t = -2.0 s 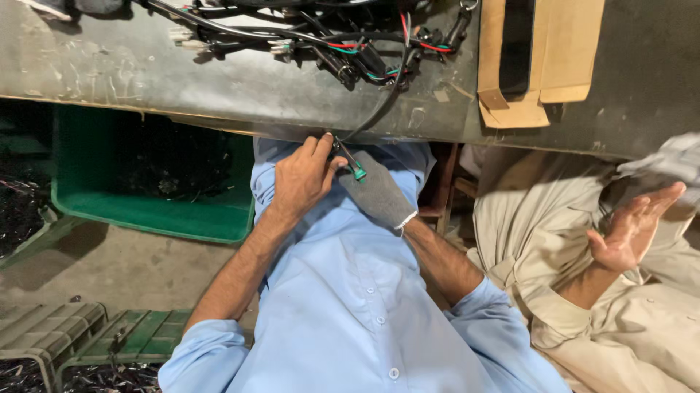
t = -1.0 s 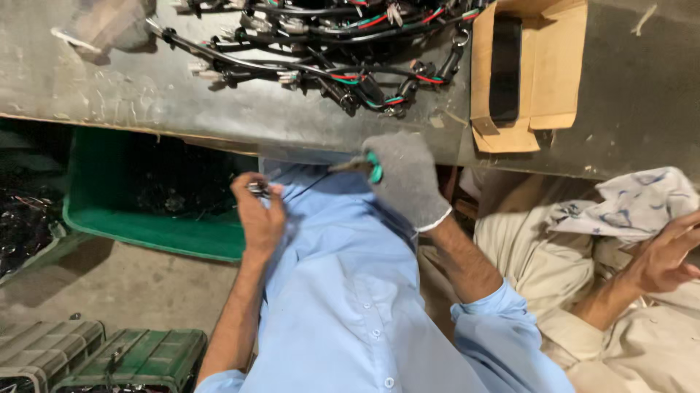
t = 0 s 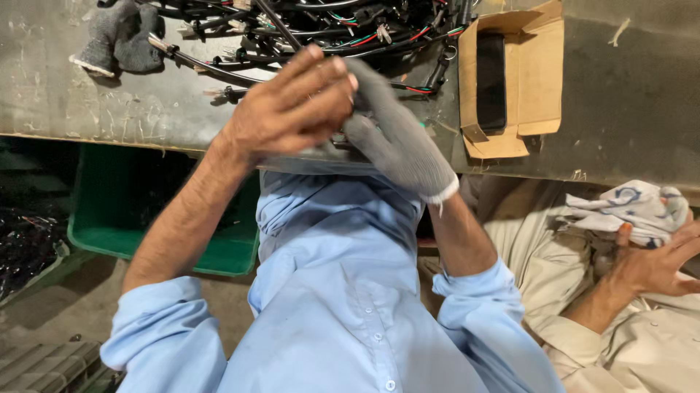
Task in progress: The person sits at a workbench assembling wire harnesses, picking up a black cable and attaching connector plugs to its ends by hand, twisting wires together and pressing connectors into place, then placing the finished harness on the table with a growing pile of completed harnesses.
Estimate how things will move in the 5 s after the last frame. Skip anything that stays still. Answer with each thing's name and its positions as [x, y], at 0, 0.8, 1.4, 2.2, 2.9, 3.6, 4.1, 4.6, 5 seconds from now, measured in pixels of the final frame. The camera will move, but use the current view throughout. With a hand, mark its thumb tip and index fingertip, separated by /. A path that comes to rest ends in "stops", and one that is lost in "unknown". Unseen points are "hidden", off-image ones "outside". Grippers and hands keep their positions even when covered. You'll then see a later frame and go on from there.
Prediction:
black wire harness with switch: [295, 44] [474, 92] [520, 89] [538, 39] [491, 39] [453, 106] [388, 152] [362, 180] [363, 186]
left hand: [335, 111]/[345, 96] [373, 112]/[369, 91] [388, 98]/[374, 71] [342, 99]/[366, 97] [331, 95]/[351, 94] [388, 185]/[371, 140] [371, 190]/[374, 173] [339, 189]/[329, 179] [300, 152]/[290, 153]
right hand: [358, 120]/[357, 85] [420, 79]/[415, 68] [493, 93]/[462, 85] [511, 15]/[487, 9] [485, 32]/[457, 33] [426, 125]/[413, 118] [389, 182]/[376, 174] [375, 187]/[376, 173] [364, 202]/[366, 184]

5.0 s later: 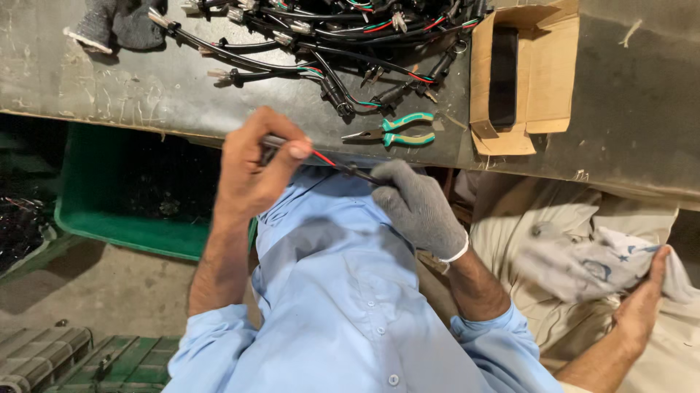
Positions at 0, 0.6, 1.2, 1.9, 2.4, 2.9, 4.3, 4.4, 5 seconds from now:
green-handled pliers: [390, 132] [390, 132] [390, 132] [390, 132] [393, 167] [391, 181] [362, 202] [360, 202] [352, 194]
black wire harness with switch: [372, 179] [414, 134] [456, 170] [420, 154] [375, 119] [396, 145] [371, 140] [372, 138] [374, 132]
left hand: [309, 142]/[298, 142] [364, 199]/[360, 170] [364, 197]/[364, 178] [361, 193]/[362, 178] [336, 173]/[325, 145] [348, 205]/[343, 181] [343, 196]/[326, 177] [343, 196]/[329, 174] [340, 187]/[326, 161]
right hand: [371, 195]/[374, 177] [380, 163]/[374, 163] [370, 191]/[381, 173] [360, 191]/[367, 180] [374, 156]/[401, 139] [366, 174]/[359, 175] [351, 214]/[362, 202] [349, 212]/[362, 202] [340, 201]/[352, 190]

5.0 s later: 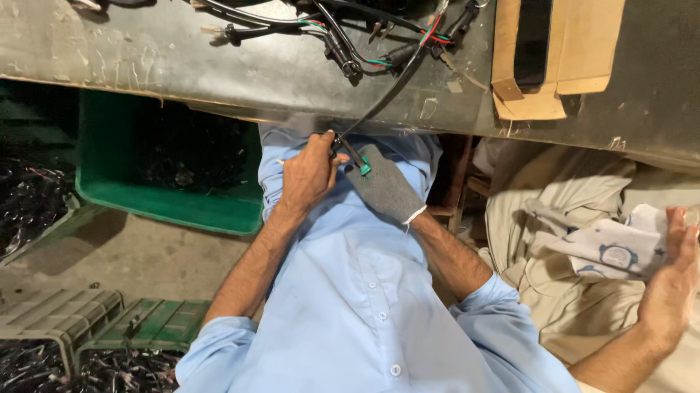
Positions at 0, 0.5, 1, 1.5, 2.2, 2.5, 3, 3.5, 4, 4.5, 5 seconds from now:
green-handled pliers: [361, 164] [374, 164] [387, 114] [401, 96] stops
black wire harness with switch: [385, 96] [393, 103] [151, 159] hidden hidden hidden hidden hidden hidden hidden hidden
black wire harness with switch: hidden hidden hidden hidden [373, 137] [377, 150] [404, 95] [418, 140] [435, 132] [442, 132] [439, 123]
left hand: [348, 156]/[333, 129] [356, 166]/[342, 146] [256, 149]/[221, 142] [375, 24]/[385, 6] [346, 132]/[338, 111] [348, 148]/[350, 138] [360, 179]/[351, 140] [344, 164]/[350, 149] [353, 161]/[346, 142] [356, 155]/[349, 140] [365, 165]/[363, 148]
right hand: [349, 172]/[362, 160] [359, 173]/[368, 157] [379, 121]/[387, 96] [392, 106]/[418, 85] [393, 155]/[394, 140] [382, 164]/[379, 141] [384, 136]/[370, 131] [386, 146]/[381, 142] [384, 150]/[380, 141] [370, 150]/[372, 137] [364, 163]/[372, 137]

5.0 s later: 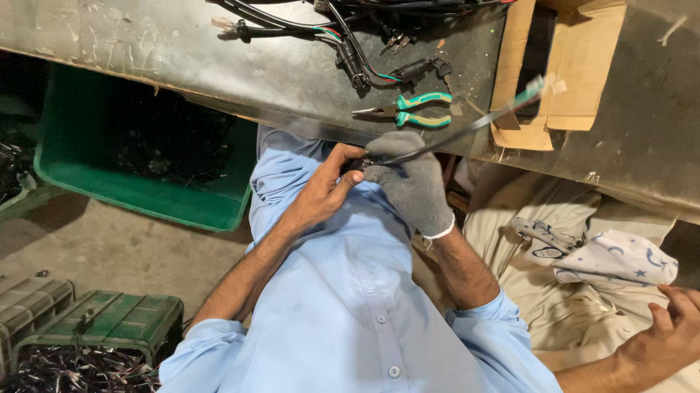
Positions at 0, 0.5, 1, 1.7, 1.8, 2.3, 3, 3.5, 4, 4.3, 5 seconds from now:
green-handled pliers: [402, 111] [402, 111] [402, 111] [362, 176] [363, 176] [365, 182] [356, 168] [368, 172] [369, 160] [397, 110] [410, 109]
black wire harness with switch: [437, 143] [414, 126] [412, 126] [401, 136] [402, 139] [388, 128] [391, 126] [402, 130] [274, 170] hidden hidden
black wire harness with switch: [353, 43] [353, 43] [353, 43] [353, 43] [353, 43] [353, 43] [353, 43] [353, 43] [353, 43] [353, 43] [336, 75]
left hand: [361, 176]/[359, 158] [359, 177]/[358, 160] [352, 174]/[353, 158] [344, 179]/[338, 159] [344, 180]/[339, 161] [349, 174]/[334, 151] [345, 165]/[332, 138] [353, 171]/[340, 146] [283, 152]/[263, 140] [231, 129]/[198, 113] [371, 108]/[398, 101]
right hand: [362, 174]/[373, 150] [365, 169]/[374, 156] [364, 167]/[367, 157] [354, 179]/[353, 155] [356, 179]/[353, 156] [354, 194]/[365, 183] [342, 176]/[352, 165] [353, 179]/[358, 161] [363, 173]/[368, 147] [377, 122]/[401, 92] [400, 163]/[460, 122]

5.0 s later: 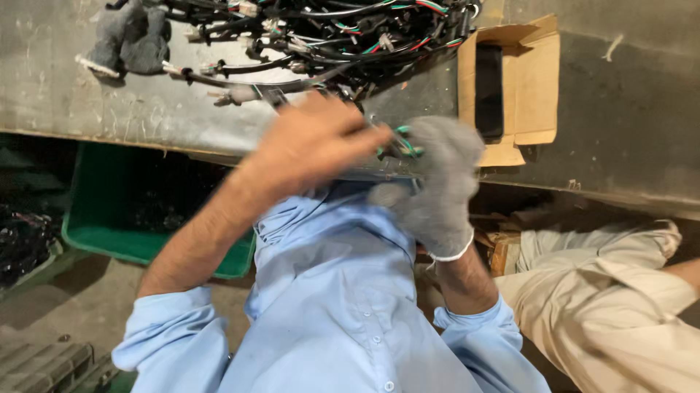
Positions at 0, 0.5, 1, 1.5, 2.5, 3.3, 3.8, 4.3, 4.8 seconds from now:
green-handled pliers: [400, 143] [400, 143] [400, 143] [400, 143] [400, 143] [381, 186] [380, 191] [363, 209] [362, 217]
black wire harness with switch: [312, 122] [356, 199] [347, 186] [422, 179] [398, 171] [373, 156] [390, 162] [390, 169] [370, 156]
left hand: [347, 146]/[369, 137] [329, 197]/[319, 180] [282, 159]/[281, 154] [342, 203]/[341, 191] [355, 214]/[354, 196] [339, 203]/[332, 183] [346, 215]/[335, 197] [345, 220]/[340, 205] [342, 211]/[327, 193]
right hand: [375, 190]/[420, 148] [361, 210]/[359, 196] [354, 201]/[350, 192] [364, 194]/[359, 185] [360, 205]/[363, 191] [362, 179]/[386, 163] [358, 189]/[353, 195] [359, 215]/[355, 206] [353, 228]/[362, 218]

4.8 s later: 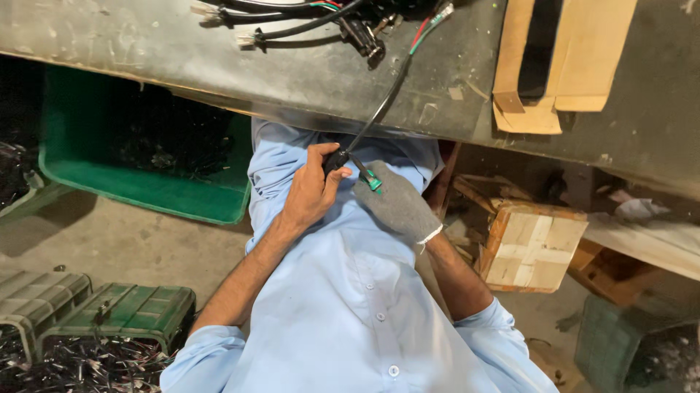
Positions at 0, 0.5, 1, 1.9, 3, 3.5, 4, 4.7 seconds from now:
green-handled pliers: [370, 177] [368, 173] [366, 173] [374, 161] [392, 81] [390, 81] [380, 104] [375, 95]
black wire harness with switch: [383, 107] [379, 100] [383, 100] [397, 110] hidden hidden hidden hidden
left hand: [346, 168]/[331, 146] [342, 165]/[327, 144] [345, 166]/[330, 143] [346, 155]/[344, 144] [306, 72]/[291, 48] outside outside [321, 59]/outside
right hand: [358, 187]/[368, 177] [356, 183]/[368, 172] [354, 186]/[365, 172] [359, 168]/[365, 152] [371, 94]/[397, 64] [373, 93]/[398, 59] [364, 114]/[385, 83] [357, 109]/[390, 80]

